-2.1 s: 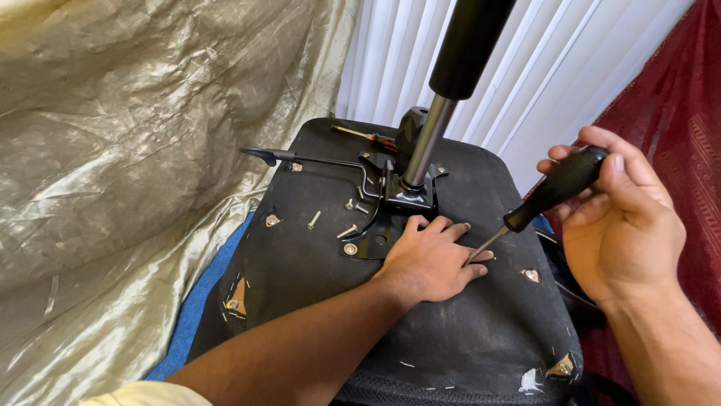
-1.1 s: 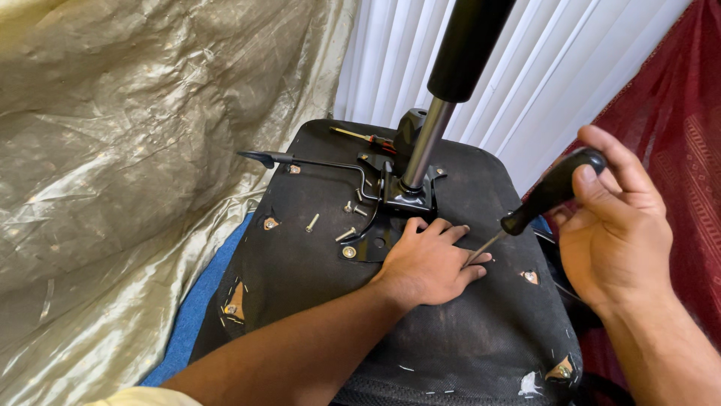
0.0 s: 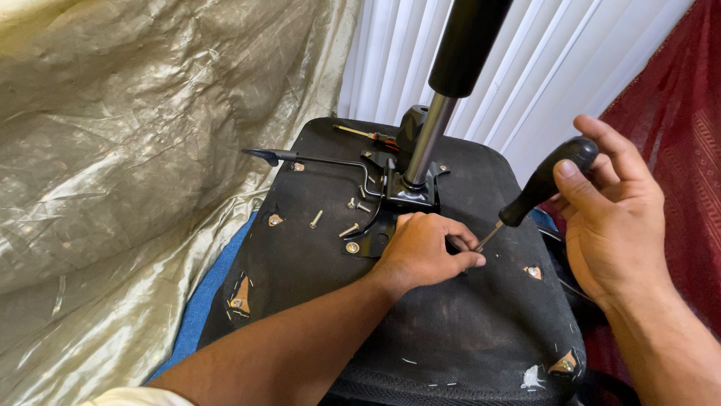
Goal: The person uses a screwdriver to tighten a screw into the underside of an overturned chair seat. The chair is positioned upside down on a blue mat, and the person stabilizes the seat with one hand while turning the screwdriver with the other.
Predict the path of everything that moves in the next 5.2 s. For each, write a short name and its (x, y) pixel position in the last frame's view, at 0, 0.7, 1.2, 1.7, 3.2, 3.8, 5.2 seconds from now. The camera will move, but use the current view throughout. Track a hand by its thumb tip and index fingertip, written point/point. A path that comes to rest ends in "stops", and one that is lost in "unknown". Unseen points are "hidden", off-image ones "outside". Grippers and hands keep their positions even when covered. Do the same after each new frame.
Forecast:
black-handled screwdriver: (532, 194) (536, 202) (527, 194) (526, 197) (534, 203) (526, 196) (517, 192)
left hand: (480, 265)/(472, 253) (481, 259)/(479, 246) (470, 254)/(481, 248) (472, 256)/(476, 247) (473, 256)/(477, 250) (468, 251)/(485, 243) (481, 257)/(477, 243)
right hand: (562, 167)/(576, 120) (563, 165)/(559, 138) (582, 157)/(554, 138) (573, 161)/(552, 143) (570, 163)/(565, 124) (580, 153)/(565, 129) (563, 163)/(556, 133)

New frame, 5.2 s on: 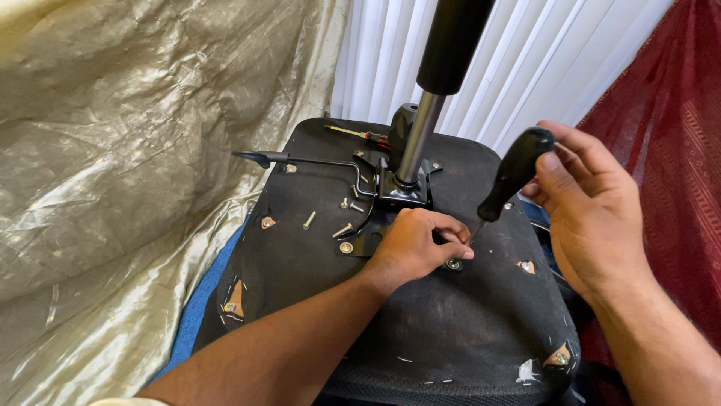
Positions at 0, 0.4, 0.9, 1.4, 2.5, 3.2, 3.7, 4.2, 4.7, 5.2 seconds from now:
black-handled screwdriver: (502, 189) (517, 199) (516, 192) (514, 190) (515, 194) (509, 188) (503, 196) stops
left hand: (471, 254)/(468, 241) (470, 259)/(466, 243) (464, 252)/(470, 243) (463, 246)/(469, 235) (474, 249)/(470, 237) (465, 248)/(469, 239) (473, 258)/(466, 239) (456, 263)/(461, 252) (465, 256)/(469, 245) (465, 264)/(459, 252)
right hand: (546, 159)/(539, 129) (532, 166)/(526, 136) (559, 154)/(544, 128) (566, 153)/(553, 124) (544, 155)/(529, 131) (560, 150)/(537, 129) (501, 186)/(502, 152) (510, 182)/(517, 136) (524, 172)/(518, 133) (518, 174)/(516, 138)

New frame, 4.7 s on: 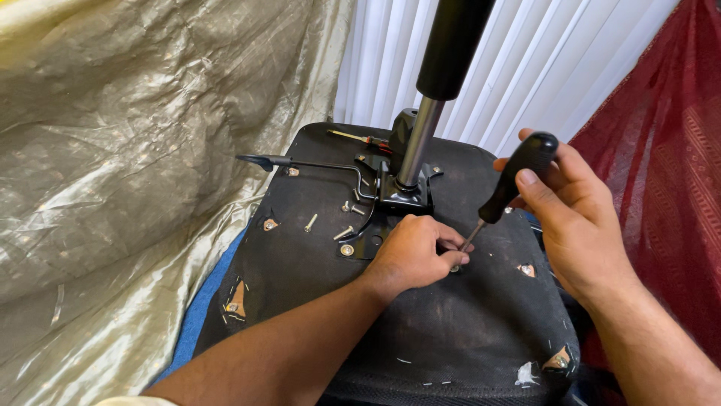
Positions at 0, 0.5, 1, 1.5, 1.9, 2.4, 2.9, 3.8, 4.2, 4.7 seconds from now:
right hand: (525, 175)/(519, 137) (518, 178)/(517, 141) (527, 175)/(517, 144) (528, 175)/(536, 131) (538, 170)/(521, 143) (520, 177)/(508, 157) (538, 168)/(521, 145) (529, 175)/(510, 155) (532, 172)/(523, 137) (523, 172)/(521, 143)

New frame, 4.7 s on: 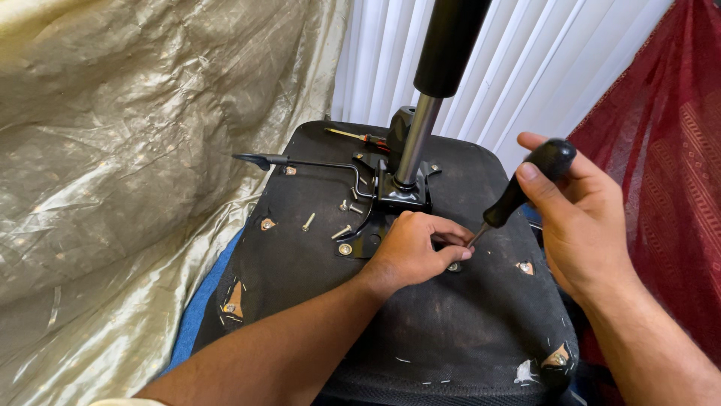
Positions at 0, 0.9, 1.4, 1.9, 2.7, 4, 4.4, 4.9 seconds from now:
black-handled screwdriver: (513, 198) (511, 197) (506, 196) (517, 200) (513, 196) (504, 191) stops
right hand: (522, 170)/(519, 140) (528, 170)/(518, 146) (532, 168)/(523, 141) (529, 167)/(526, 138) (527, 167)/(529, 132) (545, 163)/(536, 131) (531, 165)/(529, 135) (538, 168)/(528, 134)

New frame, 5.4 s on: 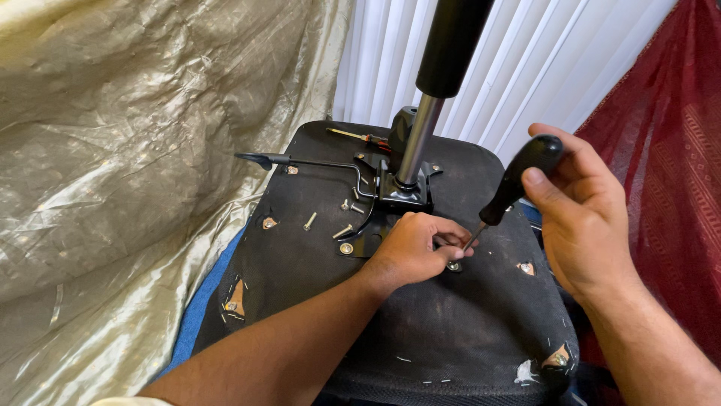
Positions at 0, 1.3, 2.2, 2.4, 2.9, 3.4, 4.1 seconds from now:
right hand: (531, 172)/(534, 133) (541, 169)/(536, 136) (543, 167)/(528, 142) (543, 165)/(522, 147) (529, 172)/(526, 144) (535, 168)/(520, 145) (533, 168)/(514, 149)

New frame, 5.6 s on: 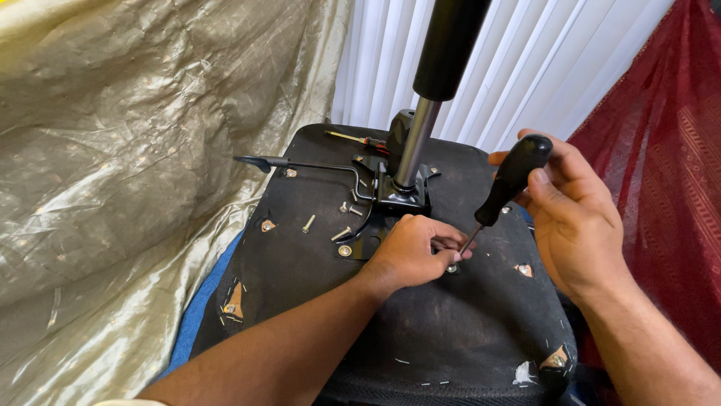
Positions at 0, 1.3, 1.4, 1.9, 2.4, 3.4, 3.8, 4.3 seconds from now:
black-handled screwdriver: (499, 196) (503, 195) (502, 196) (497, 194) (485, 200) (515, 197) (523, 195) (521, 196)
left hand: (454, 255)/(467, 247) (456, 256)/(467, 249) (457, 255)/(468, 247) (458, 255)/(464, 248) (464, 258)/(467, 252) (462, 260)/(465, 246) (445, 270)/(469, 259) (448, 269)/(456, 256)
right hand: (537, 168)/(520, 138) (519, 177)/(523, 142) (516, 181)/(520, 144) (529, 170)/(516, 146) (524, 182)/(504, 163) (529, 173)/(529, 147) (558, 168)/(575, 116) (541, 170)/(577, 128)

